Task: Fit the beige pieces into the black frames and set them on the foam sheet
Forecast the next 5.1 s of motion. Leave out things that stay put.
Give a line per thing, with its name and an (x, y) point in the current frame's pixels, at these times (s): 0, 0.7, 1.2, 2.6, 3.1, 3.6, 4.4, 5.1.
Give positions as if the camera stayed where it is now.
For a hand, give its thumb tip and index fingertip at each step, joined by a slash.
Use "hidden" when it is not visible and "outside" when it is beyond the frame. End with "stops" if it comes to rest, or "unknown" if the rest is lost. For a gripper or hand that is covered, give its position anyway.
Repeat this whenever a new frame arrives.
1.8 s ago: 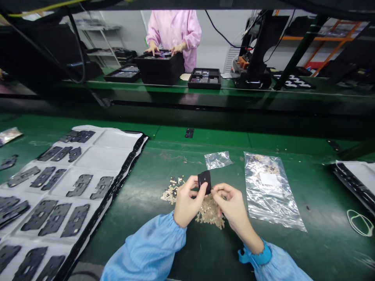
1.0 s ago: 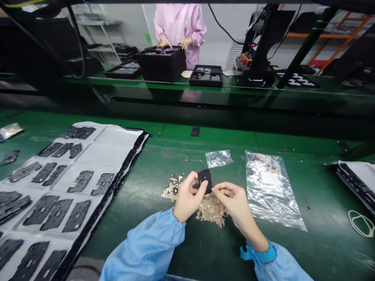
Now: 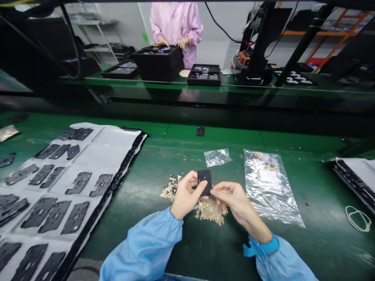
black plastic frame: (204, 182) (204, 182) (205, 181) (208, 190) (210, 190) (213, 189) (209, 193) (212, 191)
left hand: (209, 181)/(202, 182) (206, 180)/(202, 180) (207, 180)/(205, 177) (208, 192)/(212, 184) (209, 192)/(214, 191) (208, 192)/(215, 192) (207, 185)/(211, 182) (209, 193)/(213, 193)
right hand: (210, 190)/(213, 193) (212, 189)/(215, 179) (217, 185)/(217, 188) (221, 191)/(216, 193) (221, 192)/(213, 193) (223, 192)/(214, 192) (216, 193)/(215, 195) (222, 198)/(212, 199)

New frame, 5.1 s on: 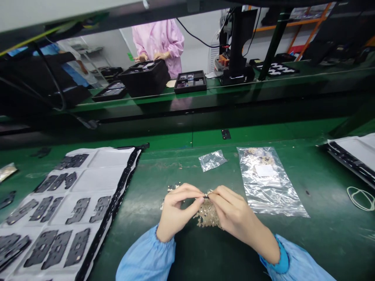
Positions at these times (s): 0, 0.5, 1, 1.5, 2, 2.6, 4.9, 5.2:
black plastic frame: (205, 196) (205, 196) (208, 187) (200, 183) (204, 184) (206, 185) hidden (190, 182)
right hand: (216, 201)/(207, 204) (219, 200)/(207, 201) (224, 216)/(211, 203) (210, 196)/(207, 200) (210, 199)/(209, 204) (207, 199)/(207, 203) unknown

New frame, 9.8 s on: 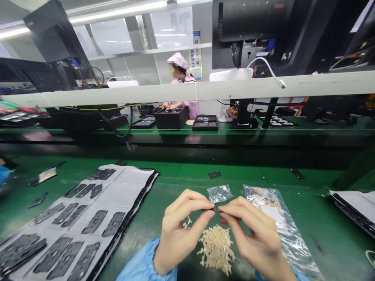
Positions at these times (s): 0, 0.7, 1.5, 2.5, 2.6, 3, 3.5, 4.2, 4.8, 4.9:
black plastic frame: (216, 209) (216, 203) (220, 214) (220, 222) (220, 221) (217, 222) (217, 224) (210, 221) (213, 214) (212, 214)
left hand: (209, 213)/(214, 209) (208, 216)/(213, 213) (211, 216)/(215, 213) (207, 227)/(218, 226) (208, 226)/(218, 225) (206, 220)/(217, 213) (207, 222)/(216, 217) (212, 230)/(212, 236) (209, 228)/(209, 231) (209, 223)/(209, 228)
right hand: (227, 216)/(218, 213) (236, 217)/(221, 210) (227, 221)/(220, 221) (230, 230)/(217, 221) (230, 229)/(217, 221) (223, 227)/(215, 213) (224, 230)/(215, 216) (231, 226)/(212, 223) (231, 232)/(213, 221) (231, 227)/(213, 219)

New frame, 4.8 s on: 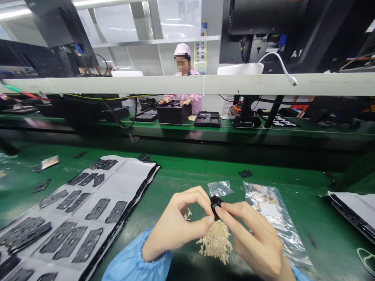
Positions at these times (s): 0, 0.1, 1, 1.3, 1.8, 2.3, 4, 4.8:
black plastic frame: (216, 207) (215, 207) (208, 214) (220, 217) (221, 218) (217, 195) (218, 163) (218, 163)
black plastic frame: hidden hidden hidden hidden hidden hidden (180, 153) (218, 198)
left hand: (213, 218)/(214, 221) (213, 214)/(214, 218) (211, 212)/(214, 215) (210, 216)/(216, 219) (208, 216)/(217, 219) (208, 194)/(213, 184) (181, 155)/(180, 154) (217, 194)/(215, 192)
right hand: (234, 223)/(218, 212) (234, 219)/(219, 210) (227, 219)/(223, 201) (228, 222)/(222, 211) (230, 223)/(227, 213) (231, 202)/(232, 189) (241, 205)/(235, 198) (227, 215)/(222, 205)

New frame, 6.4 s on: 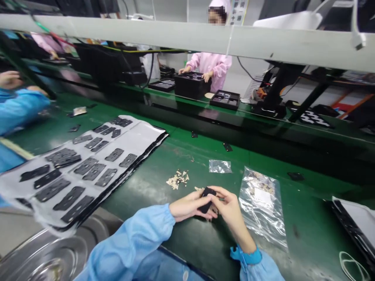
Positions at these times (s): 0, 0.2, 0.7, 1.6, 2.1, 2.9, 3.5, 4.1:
black plastic frame: (207, 199) (189, 203) (160, 176) (165, 172) (164, 178) (184, 159) (196, 165) (198, 159)
left hand: (211, 195)/(215, 197) (203, 201)/(210, 207) (171, 179)/(172, 181) (174, 176)/(175, 176) (177, 183)/(178, 185) (197, 160)/(196, 164) (206, 180)/(207, 181) (207, 180)/(208, 178)
right hand: (209, 194)/(207, 188) (205, 194)/(199, 190) (214, 185)/(212, 184) (213, 187)/(210, 186) (177, 185)/(174, 181) (191, 182)/(185, 182) (208, 175)/(205, 176) (208, 179)/(210, 181)

